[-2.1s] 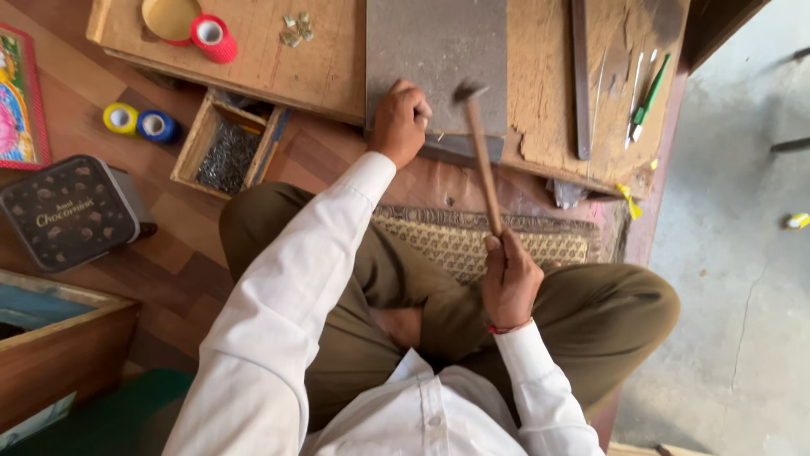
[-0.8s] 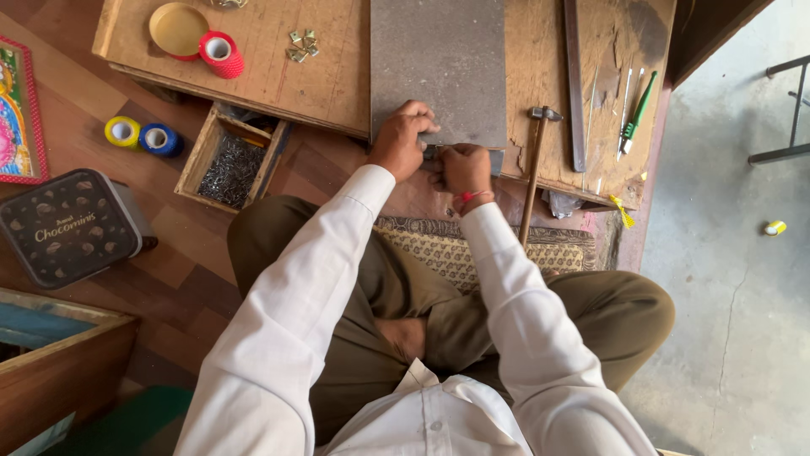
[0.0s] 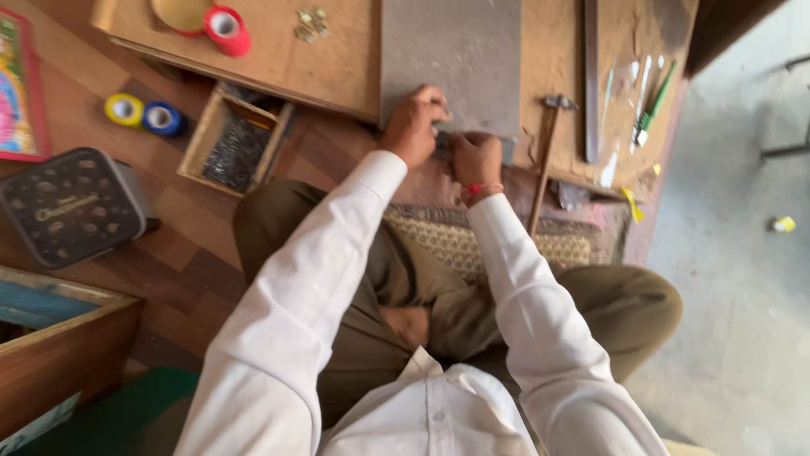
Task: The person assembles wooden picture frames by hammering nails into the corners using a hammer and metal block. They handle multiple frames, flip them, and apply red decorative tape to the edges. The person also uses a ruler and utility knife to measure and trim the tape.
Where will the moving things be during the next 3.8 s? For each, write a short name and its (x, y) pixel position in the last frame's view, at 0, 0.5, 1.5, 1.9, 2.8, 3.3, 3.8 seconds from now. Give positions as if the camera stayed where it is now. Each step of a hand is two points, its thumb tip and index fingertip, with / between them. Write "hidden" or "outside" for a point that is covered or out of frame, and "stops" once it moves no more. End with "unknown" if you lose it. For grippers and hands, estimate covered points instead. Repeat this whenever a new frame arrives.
picture frame with grey backing: (451, 63) (451, 42) (438, 43) (442, 31) outside outside outside
left hand: (431, 119)/(452, 107) (429, 119)/(452, 108) (420, 116)/(442, 105) (399, 127)/(390, 87) (415, 59)/(411, 30) (378, 75)/(385, 50) (344, 35)/(318, 7)
right hand: (448, 128)/(436, 137) (459, 116)/(447, 121) (436, 120)/(430, 138) (509, 112)/(520, 103) (663, 69)/(642, 51) (654, 44)/(633, 24) outside

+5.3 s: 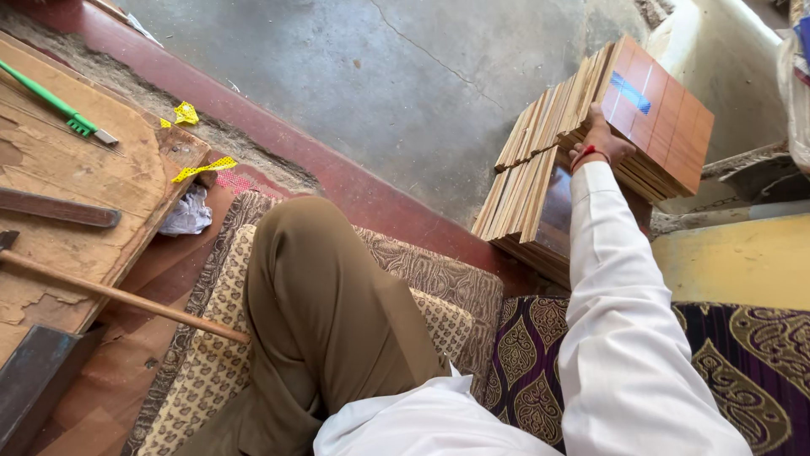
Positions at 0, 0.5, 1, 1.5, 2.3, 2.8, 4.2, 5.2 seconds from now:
picture frame with orange wood-grain backing: (658, 111) (663, 115) outside outside outside outside outside outside
right hand: (596, 105)/(629, 148) (614, 123)/(607, 124) (544, 60)/(543, 63) (174, 241)/(154, 236) (128, 209)/(106, 213) outside unknown

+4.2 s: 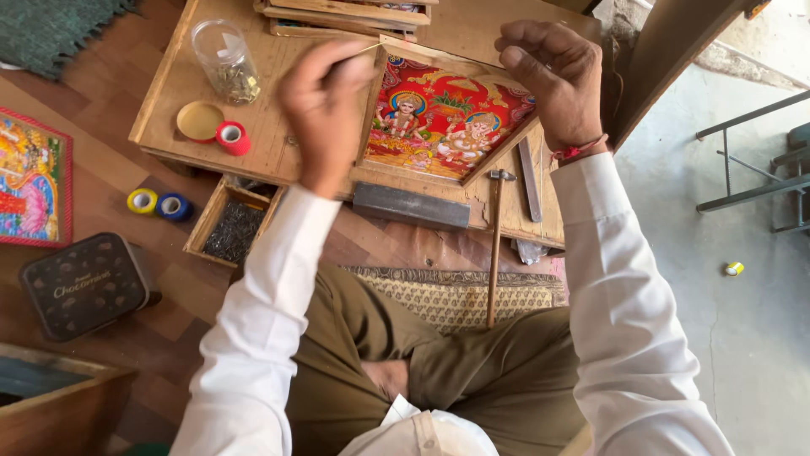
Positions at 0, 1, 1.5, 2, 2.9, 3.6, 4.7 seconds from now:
picture frame with orange wood-grain backing: (445, 120) (453, 129) (451, 129) (452, 129) (458, 126) (460, 120) (412, 143)
small brass hanger: hidden (481, 78) (469, 79) (469, 78) (470, 67) hidden (410, 211)
left hand: (356, 64)/(358, 55) (448, 91)/(449, 91) (447, 96)/(451, 89) (448, 95)/(452, 89) (438, 78)/(458, 69) (441, 55)/(463, 48) (258, 213)/(254, 208)
right hand: (506, 57)/(506, 35) (499, 81)/(498, 66) (492, 72)/(491, 69) (489, 77)/(482, 78) (495, 61)/(475, 60) (542, 87)/(549, 62) (482, 252)/(496, 238)

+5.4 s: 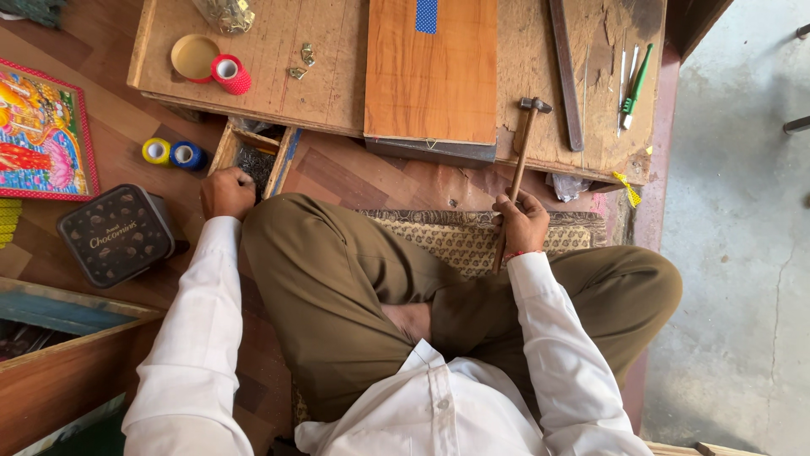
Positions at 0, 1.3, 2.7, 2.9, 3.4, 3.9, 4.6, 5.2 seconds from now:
wooden-handled hammer: (519, 174) (514, 171) (486, 170) (454, 183) (484, 171) (472, 175) (501, 142) (501, 142)
picture frame with orange wood-grain backing: (430, 63) (431, 73) (433, 77) (435, 78) (434, 82) (435, 80) (437, 75) (440, 74)
left hand: (251, 178)/(253, 174) (422, 131)/(425, 132) (421, 131)/(423, 132) (415, 130)/(413, 130) (417, 130)/(414, 129) (411, 133)/(416, 127) (426, 132)/(411, 70) (427, 132)/(411, 73)
right hand: (501, 196)/(505, 190) (508, 198)/(495, 198) (484, 248)/(489, 233) (475, 244)/(479, 233) (483, 242)/(489, 233) (487, 233)/(484, 235) (437, 146)/(432, 153) (439, 148)/(439, 149)

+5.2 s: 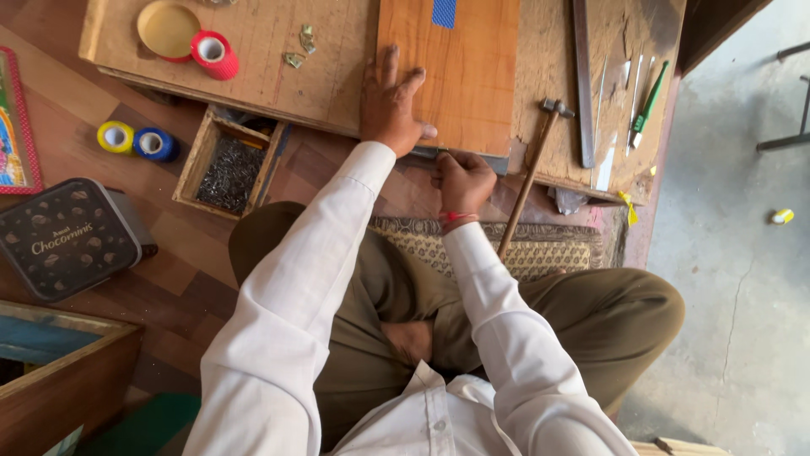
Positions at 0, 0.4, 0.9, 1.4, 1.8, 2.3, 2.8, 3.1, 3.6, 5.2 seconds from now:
picture frame with orange wood-grain backing: (448, 70) (447, 67) (446, 72) (449, 75) (447, 78) (451, 70) (449, 75) (450, 72) (449, 72) outside
left hand: (432, 134)/(420, 68) (432, 134)/(420, 72) (433, 132)/(421, 74) (436, 136)/(424, 74) (436, 136)/(424, 76) (436, 136)/(425, 81) (437, 134)/(426, 79) (436, 135)/(427, 81) (436, 135)/(427, 81) outside
right hand: (445, 153)/(445, 154) (444, 147)/(440, 148) (444, 145)/(441, 150) (451, 153)/(444, 161) (451, 154)/(442, 158) (446, 151)/(442, 158) (450, 149)/(442, 159) (447, 151)/(442, 164) (444, 149)/(437, 161) (556, 179)/(552, 176)

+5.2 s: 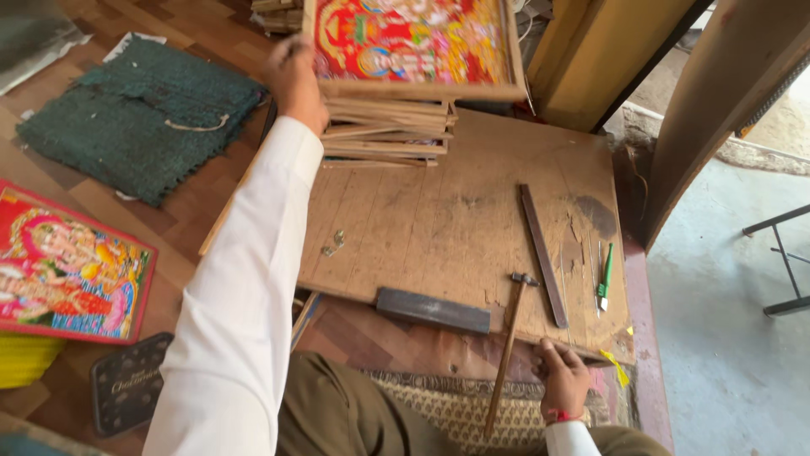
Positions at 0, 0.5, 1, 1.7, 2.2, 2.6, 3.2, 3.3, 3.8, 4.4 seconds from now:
picture frame with orange wood-grain backing: (413, 35) (393, 50) hidden hidden hidden hidden hidden hidden hidden hidden
picture frame with pale wood backing: hidden hidden hidden outside outside outside (672, 314) (499, 330) (436, 230) (412, 235)
left hand: (308, 25)/(311, 22) (371, 96)/(353, 60) (420, 370)/(420, 349) (377, 434)/(378, 396) unknown
right hand: (549, 345)/(546, 343) (529, 345)/(526, 343) (497, 365)/(507, 353) outside outside outside (705, 426)/(719, 427) (636, 379)/(636, 374) (521, 284)/(537, 263) (484, 196)/(481, 179)

